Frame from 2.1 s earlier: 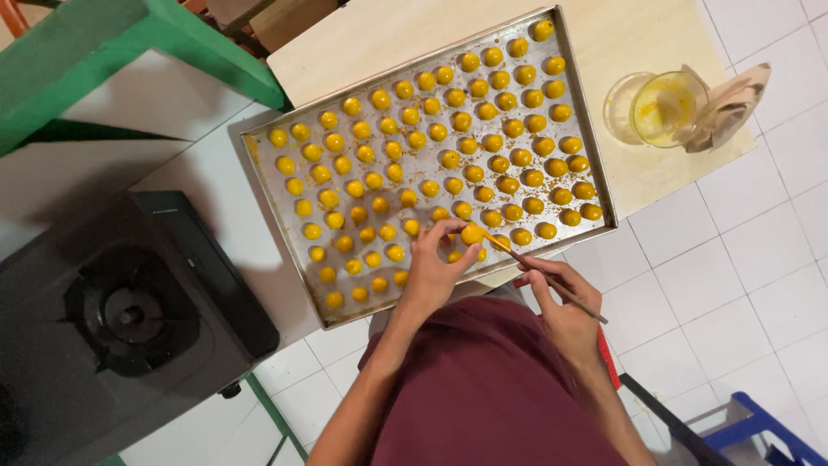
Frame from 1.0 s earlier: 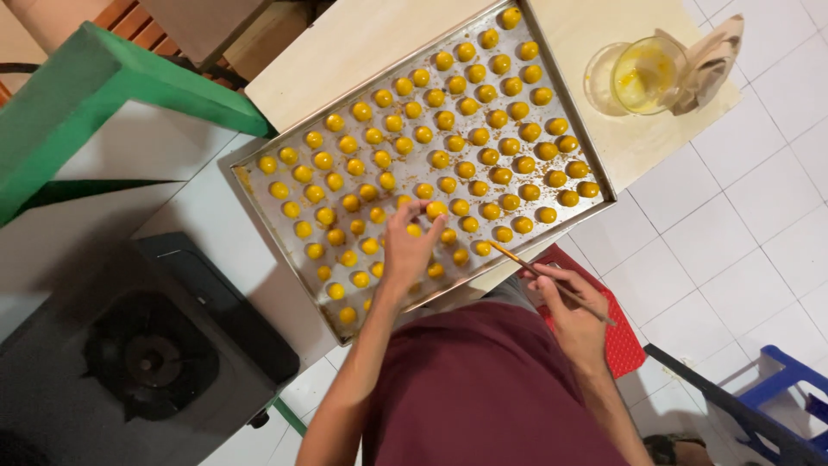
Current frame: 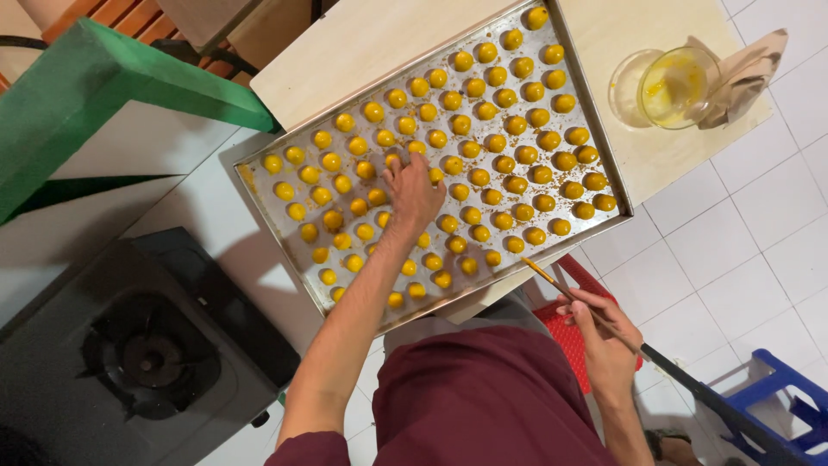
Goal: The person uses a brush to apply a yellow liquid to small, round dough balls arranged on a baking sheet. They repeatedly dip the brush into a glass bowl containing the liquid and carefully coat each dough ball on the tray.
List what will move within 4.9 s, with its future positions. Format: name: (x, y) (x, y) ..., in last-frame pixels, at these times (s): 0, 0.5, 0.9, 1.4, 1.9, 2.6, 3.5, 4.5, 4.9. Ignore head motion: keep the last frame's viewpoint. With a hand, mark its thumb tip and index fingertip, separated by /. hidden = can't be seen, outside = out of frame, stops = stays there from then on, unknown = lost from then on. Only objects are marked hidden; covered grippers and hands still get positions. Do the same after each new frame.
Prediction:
thin wooden-handled brush: (585, 308) (597, 304) (619, 298) (705, 232) (733, 142) (710, 109) (712, 114) (697, 150) (637, 166)
left hand: (443, 183)/(426, 168) (437, 182)/(422, 167) (434, 182)/(416, 163) (483, 195)/(473, 176) (531, 206)/(528, 184) (583, 198)/(588, 177) (552, 213)/(555, 196) (494, 237)/(492, 224) (447, 256)/(442, 245)
right hand: (575, 304)/(570, 291) (590, 300)/(586, 285) (611, 293)/(609, 277) (697, 223)/(701, 211) (727, 139)/(726, 128) (703, 110)/(703, 98) (715, 122)/(714, 111) (706, 145)/(692, 141) (647, 167)/(636, 162)

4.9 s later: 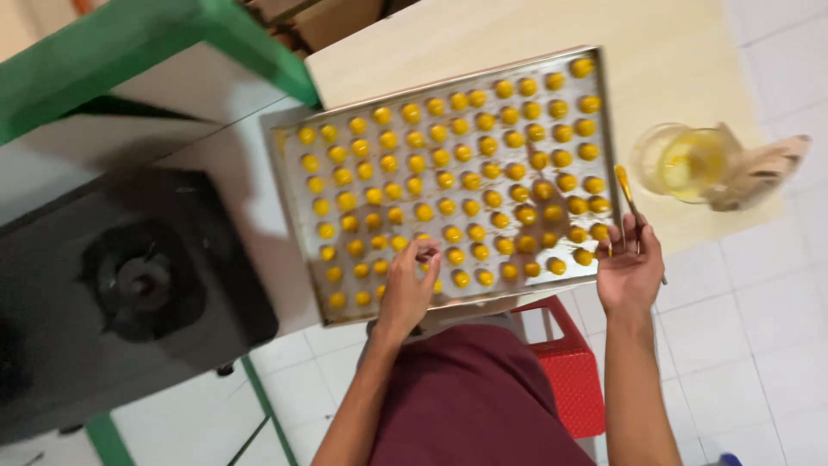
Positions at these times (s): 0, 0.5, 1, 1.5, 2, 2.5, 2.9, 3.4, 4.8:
thin wooden-handled brush: (639, 223) (473, 265) (447, 293) (454, 297) (450, 285) (446, 281) (445, 282) (451, 283) (445, 255)
left hand: (439, 257)/(438, 246) (333, 270)/(329, 261) (318, 223)/(308, 211) (340, 214)/(324, 200) (357, 204)/(335, 192) (358, 206)/(336, 188) (362, 215)/(348, 201) (357, 208)/(346, 196) (363, 213)/(353, 192)
right hand: (648, 226)/(639, 219) (487, 270)/(474, 261) (457, 297)/(444, 287) (461, 298)/(449, 286) (456, 287)/(444, 276) (455, 282)/(441, 272) (455, 287)/(442, 274) (459, 289)/(449, 274) (445, 255)/(439, 244)

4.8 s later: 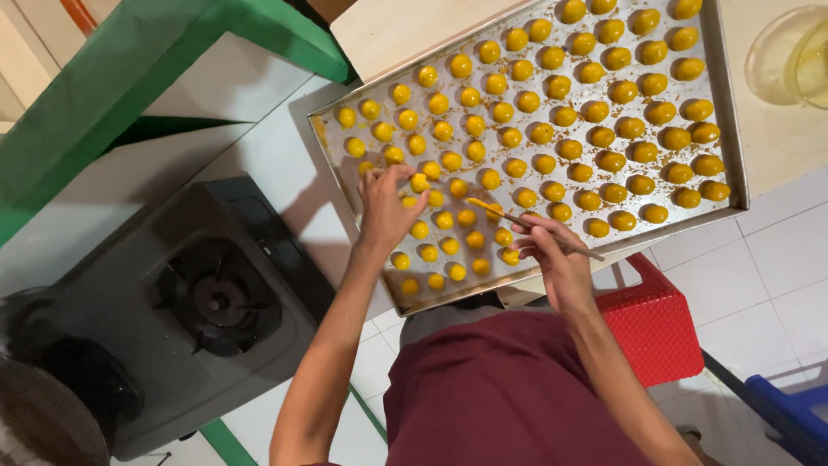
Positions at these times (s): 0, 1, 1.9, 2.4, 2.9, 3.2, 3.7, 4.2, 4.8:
thin wooden-handled brush: (534, 229) (537, 257) (549, 276) (554, 282) (555, 283) (564, 281) (562, 281) (576, 286) (591, 300)
yellow dough ball: (419, 183) (439, 218) (441, 226) (445, 232) (444, 234) (444, 236) (442, 239) (449, 245) (459, 260)
left hand: (428, 196)/(414, 175) (450, 236)/(427, 201) (455, 244)/(427, 207) (459, 250)/(431, 213) (459, 251)/(428, 214) (457, 253)/(426, 215) (459, 256)/(428, 220) (460, 261)/(432, 230) (471, 269)/(449, 243)
right hand: (535, 230)/(523, 218) (520, 251)/(512, 240) (531, 268)/(520, 260) (530, 277)/(521, 267) (532, 279)/(523, 266) (544, 277)/(531, 262) (545, 276)/(534, 263) (556, 279)/(544, 271) (565, 287)/(552, 276)

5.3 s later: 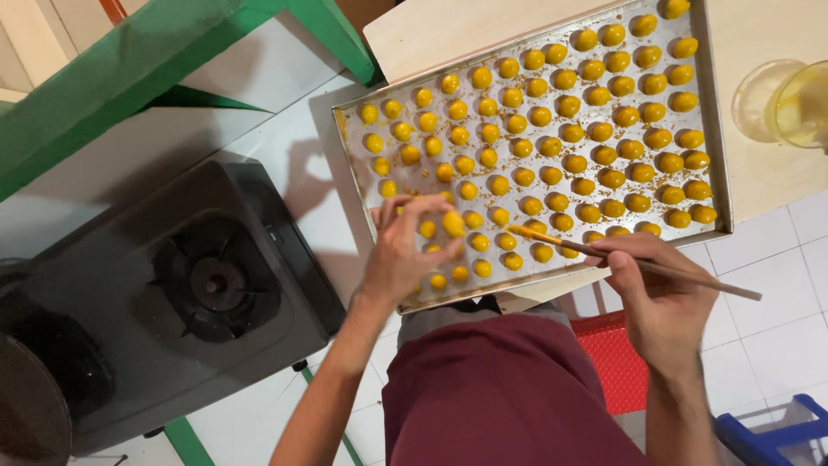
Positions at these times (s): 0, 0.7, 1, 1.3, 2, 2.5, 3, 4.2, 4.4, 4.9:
thin wooden-handled brush: (631, 261) (603, 261) (616, 274) (629, 292) (764, 280) outside outside outside outside outside
yellow dough ball: (453, 224) (415, 184) stops
left hand: (462, 242)/(445, 208) (422, 190)/(392, 159) (419, 191)/(392, 161) (430, 196)/(410, 173) (623, 239)/(618, 245) (666, 209)/(671, 183) outside (746, 173)/(746, 162) (726, 173)/(727, 160) (683, 89)/(657, 73)
right hand: (613, 250)/(598, 245) (594, 252)/(582, 246) (610, 264)/(596, 258) (627, 284)/(616, 271) (768, 275)/(750, 260) outside outside outside outside outside

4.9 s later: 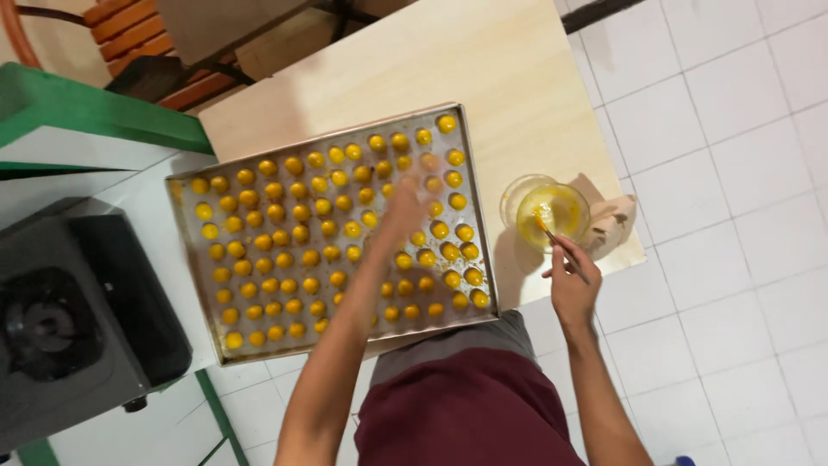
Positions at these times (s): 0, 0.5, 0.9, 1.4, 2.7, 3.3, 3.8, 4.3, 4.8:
left hand: (441, 197)/(427, 180) (482, 234)/(487, 211) (420, 233)/(420, 238) (425, 273)/(423, 264) (440, 310)/(437, 309) (455, 268)/(450, 257) (452, 210)/(443, 212) (450, 191)/(443, 178) (466, 217)/(447, 196)

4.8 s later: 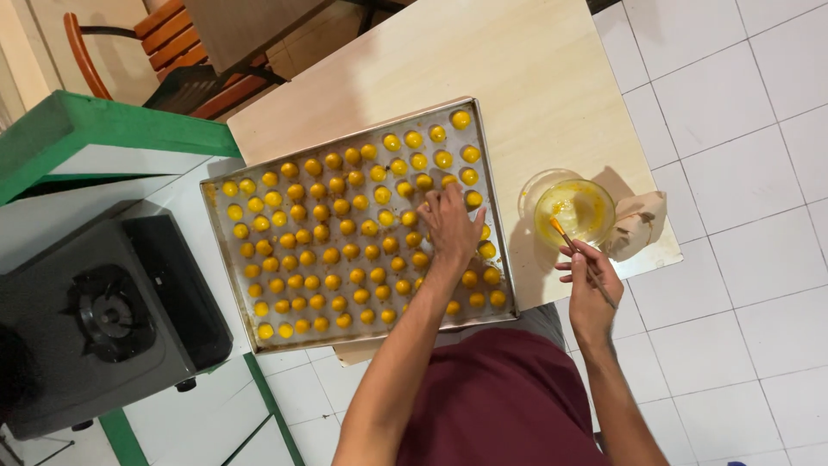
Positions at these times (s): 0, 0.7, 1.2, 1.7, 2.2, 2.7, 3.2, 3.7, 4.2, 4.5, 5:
thin wooden-handled brush: (582, 261) (586, 271) (591, 274) (593, 270) (592, 267) (591, 270) (608, 300) (575, 349) (569, 376) (566, 385) (524, 452)
yellow dough ball: (474, 199) (474, 199) (474, 199) (474, 199) (474, 199) (474, 199) (485, 234) (463, 282) (439, 301) (431, 309) (393, 340)
left hand: (482, 212)/(461, 192) (481, 189)/(460, 166) (477, 187)/(461, 162) (478, 186)/(461, 165) (480, 208)/(465, 184) (477, 211)/(465, 188) (491, 250)/(470, 224) (475, 288)/(436, 264) (457, 312)/(411, 287) (447, 324)/(413, 295) (409, 354)/(371, 322)
right hand: (577, 255)/(573, 242) (582, 264)/(579, 250) (586, 267)/(584, 252) (589, 263)/(586, 247) (586, 259)/(583, 245) (586, 263)/(583, 249) (601, 288)/(592, 276) (564, 336)/(552, 316) (559, 364)/(544, 344) (554, 372)/(546, 347) (513, 429)/(502, 406)

